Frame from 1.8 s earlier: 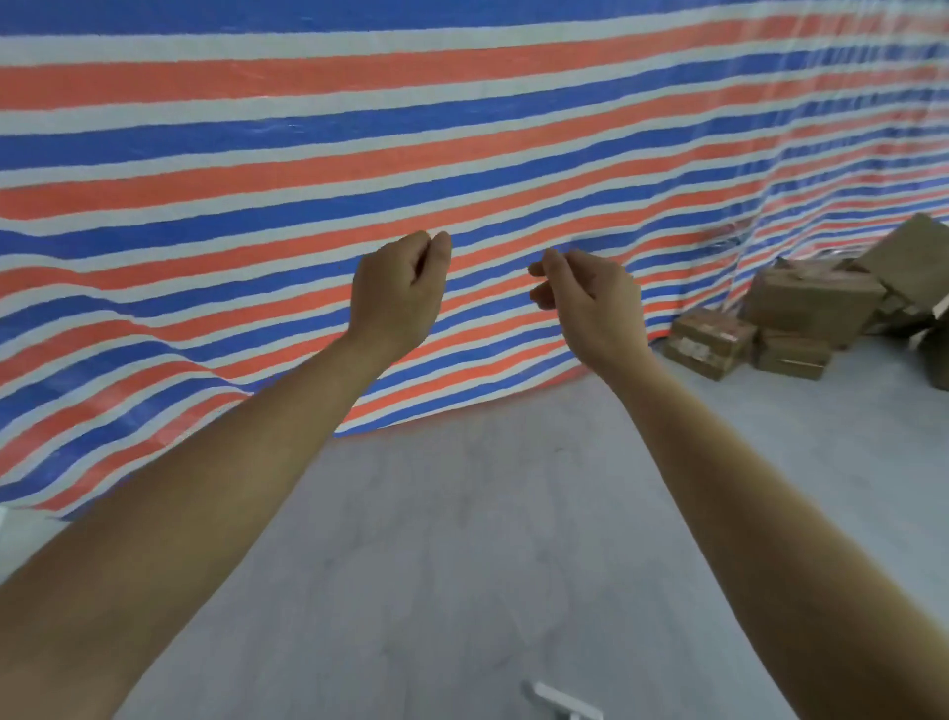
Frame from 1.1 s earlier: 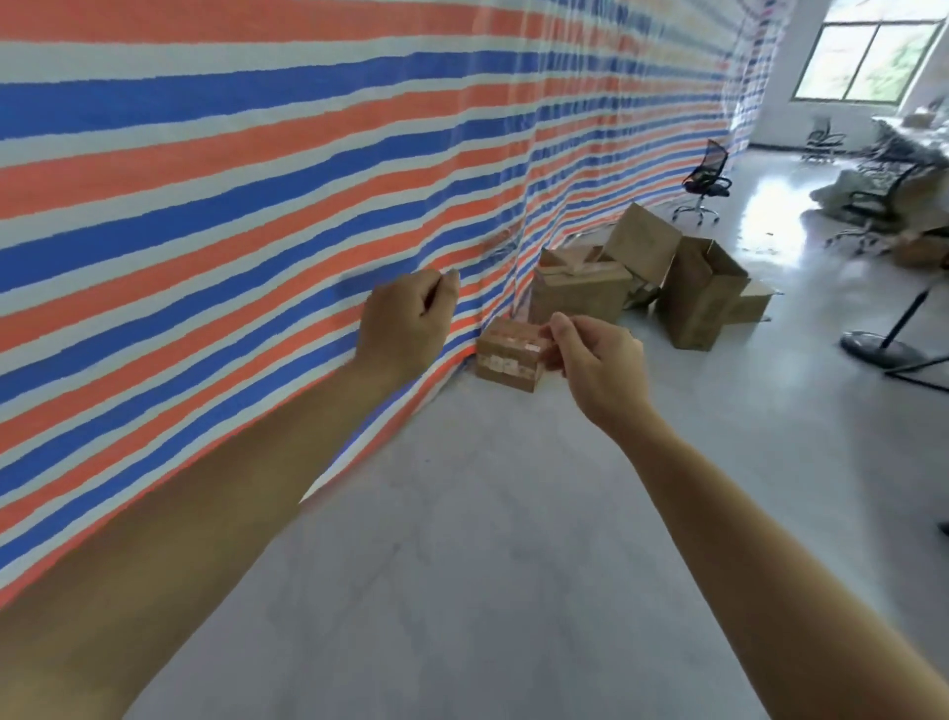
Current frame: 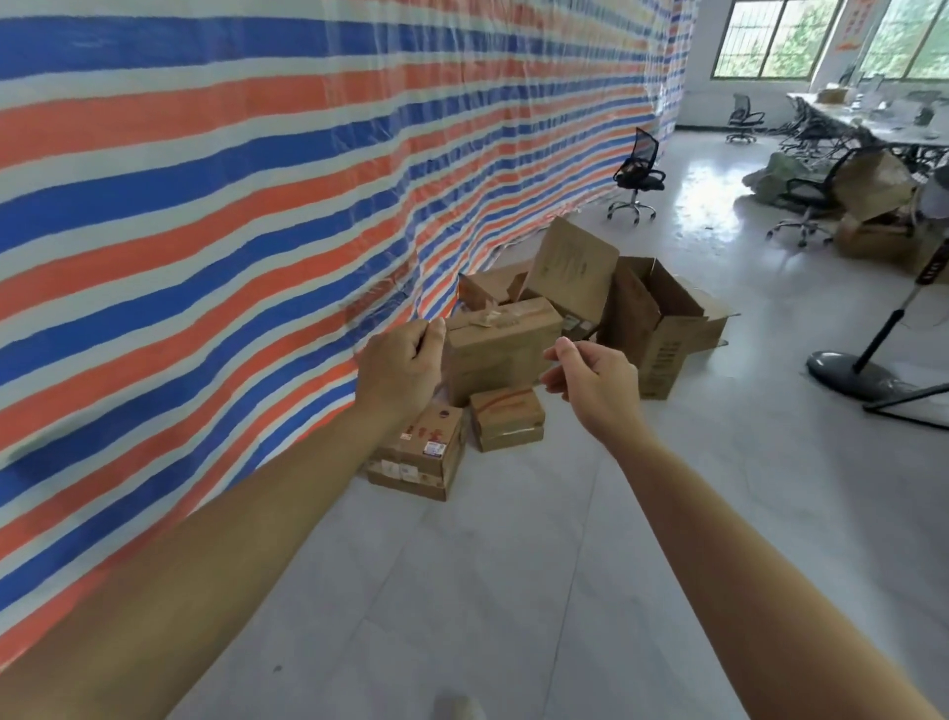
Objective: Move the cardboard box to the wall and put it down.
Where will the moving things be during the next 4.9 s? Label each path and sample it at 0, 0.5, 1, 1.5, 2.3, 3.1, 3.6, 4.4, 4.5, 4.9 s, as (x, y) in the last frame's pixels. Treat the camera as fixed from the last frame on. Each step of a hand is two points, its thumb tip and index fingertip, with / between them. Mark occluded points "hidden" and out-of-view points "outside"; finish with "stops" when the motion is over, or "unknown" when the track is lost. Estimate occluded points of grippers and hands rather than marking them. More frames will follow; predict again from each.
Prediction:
taped cardboard box with shipping labels: (500, 349) (500, 349) (500, 349) (500, 349) (500, 349) (493, 339) (474, 324) (469, 311) (466, 318) (465, 319)
left hand: (445, 318)/(435, 350) (523, 226)/(520, 246) (499, 230)/(501, 248) (485, 224)/(488, 233) (496, 302)/(484, 305) (478, 322)/(459, 331) (451, 319)/(439, 329) (452, 270)/(431, 278) (443, 272)/(425, 280) (423, 277)/(421, 293)
right hand: (558, 340)/(541, 359) (592, 241)/(583, 252) (542, 226)/(539, 234) (529, 228)/(525, 232) (540, 294)/(548, 296) (533, 302)/(548, 308) (499, 287)/(511, 287) (492, 289)/(495, 289) (502, 294)/(521, 300) (497, 282)/(515, 296)

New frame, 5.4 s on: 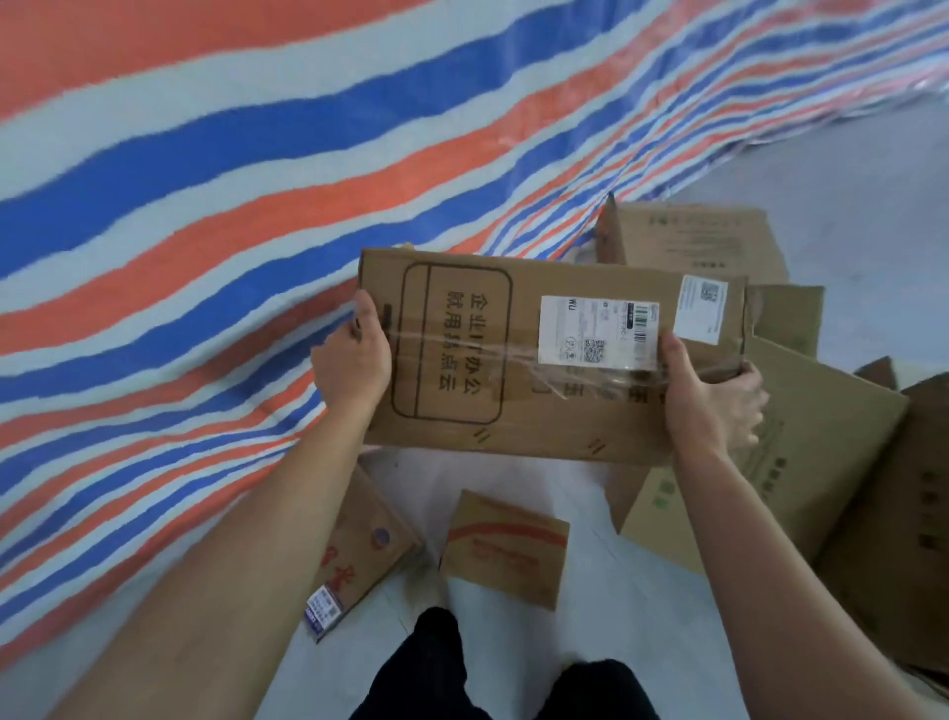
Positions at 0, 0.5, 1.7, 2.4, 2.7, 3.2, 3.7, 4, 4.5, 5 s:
taped cardboard box with shipping labels: (549, 356) (387, 458) hidden hidden hidden hidden hidden hidden hidden hidden
left hand: (362, 293)/(371, 333) outside unknown
right hand: (676, 334)/(742, 365) (595, 409)/(674, 370) unknown

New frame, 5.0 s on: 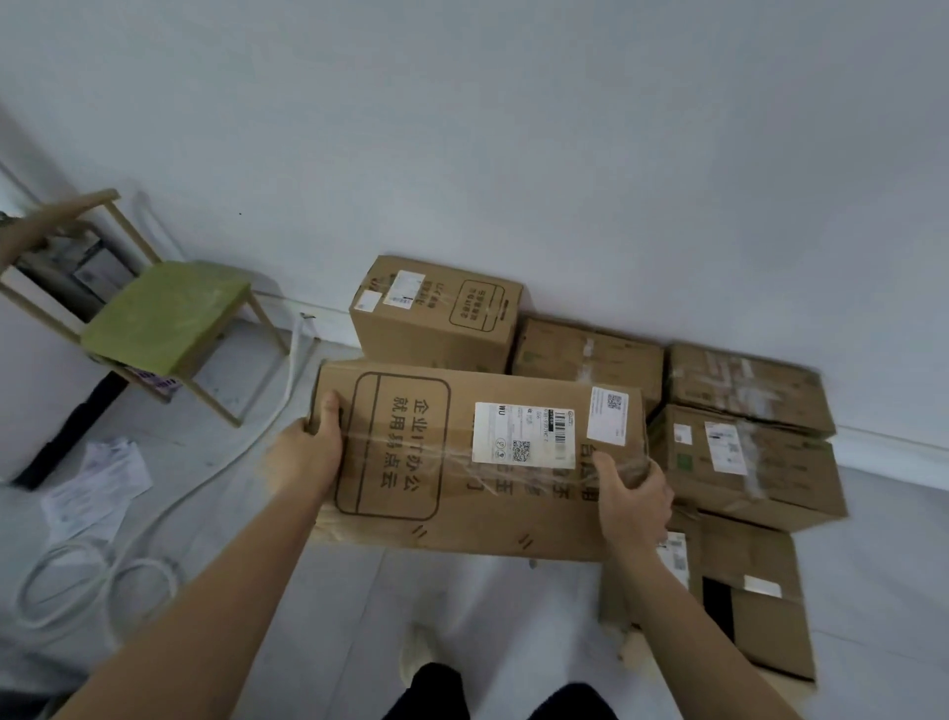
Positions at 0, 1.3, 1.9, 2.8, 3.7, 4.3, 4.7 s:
taped cardboard box with shipping labels: (477, 460) (403, 355) (401, 355) hidden hidden hidden hidden
left hand: (326, 389)/(316, 431) (350, 340)/(323, 329) (382, 328)/(380, 329) outside unknown
right hand: (598, 453)/(641, 460) (446, 375)/(487, 371) (463, 364)/(503, 358) unknown

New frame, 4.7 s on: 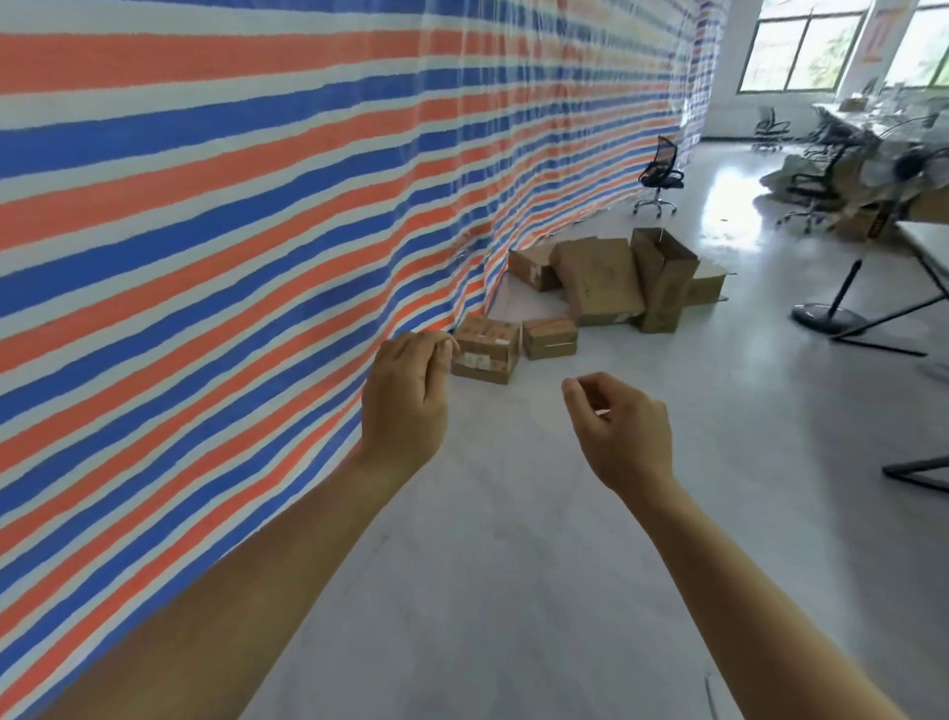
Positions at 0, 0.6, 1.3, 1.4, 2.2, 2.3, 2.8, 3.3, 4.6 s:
tall open-top cardboard box: (663, 279) (663, 279) (663, 279) (663, 279) (663, 279) (663, 279) (663, 279) (663, 279) (666, 259)
left hand: (456, 350)/(450, 341) (495, 243)/(491, 246) (594, 194)/(596, 199) (588, 193)/(590, 198) (607, 182)/(609, 186) (613, 183)/(616, 186) (623, 177)/(626, 178) (653, 187)/(655, 190) (665, 227)/(665, 229)
right hand: (569, 383)/(565, 394) (550, 246)/(549, 258) (633, 199)/(631, 209) (625, 196)/(622, 205) (642, 188)/(640, 194) (646, 189)/(645, 195) (650, 181)/(649, 186) (679, 195)/(677, 200) (703, 221)/(702, 227)

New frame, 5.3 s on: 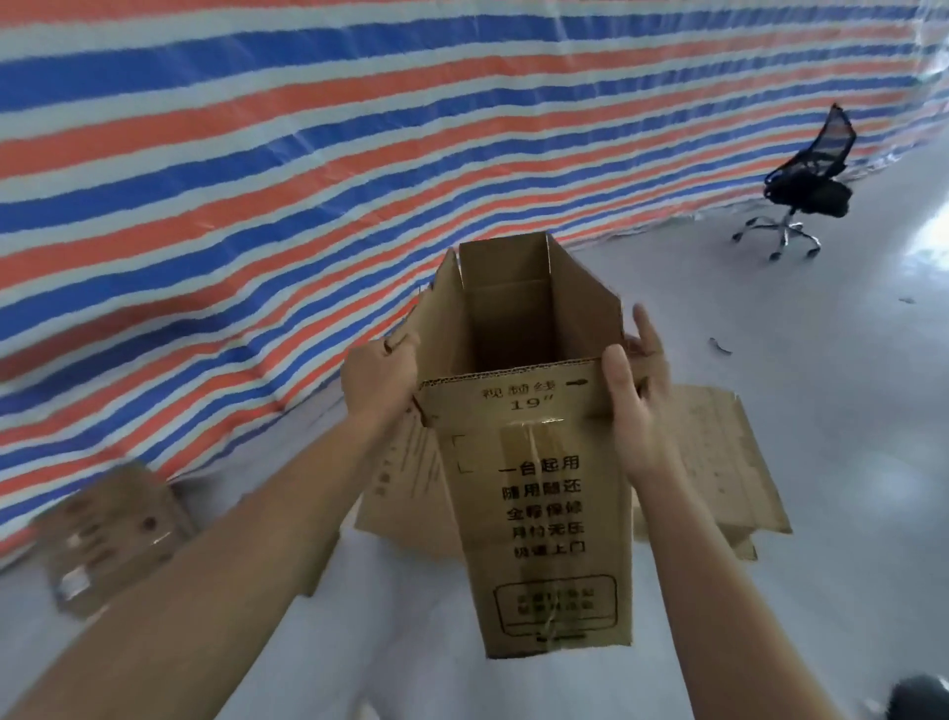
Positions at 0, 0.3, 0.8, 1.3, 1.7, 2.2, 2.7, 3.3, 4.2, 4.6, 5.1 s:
tall open-top cardboard box: (526, 438) (357, 474) outside outside hidden hidden hidden hidden hidden hidden hidden
left hand: (411, 330)/(403, 353) (76, 368)/(106, 423) unknown
right hand: (616, 340)/(627, 303) (257, 375)/(341, 281) outside unknown

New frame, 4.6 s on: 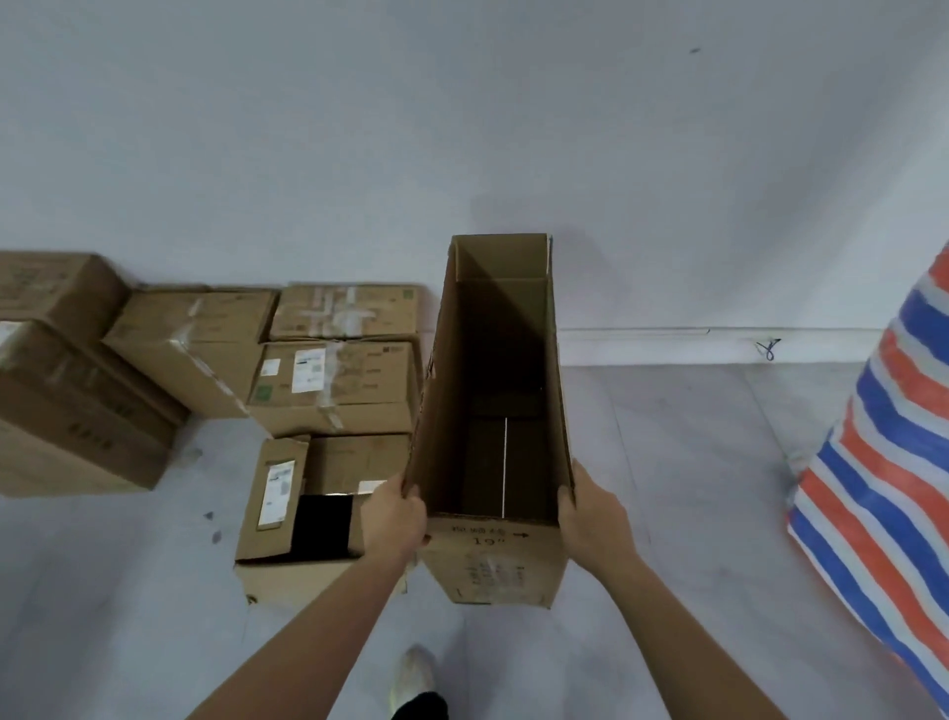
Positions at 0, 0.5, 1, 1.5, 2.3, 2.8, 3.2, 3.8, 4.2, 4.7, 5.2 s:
tall open-top cardboard box: (494, 423) (474, 387) (470, 385) (486, 385) hidden hidden hidden hidden hidden hidden hidden
left hand: (413, 487)/(420, 477) (427, 467)/(427, 465) (431, 458)/(426, 459) (507, 282)/(508, 297) unknown
right hand: (565, 483)/(557, 461) (518, 453)/(528, 436) (511, 451)/(522, 432) (622, 322)/(620, 310) unknown

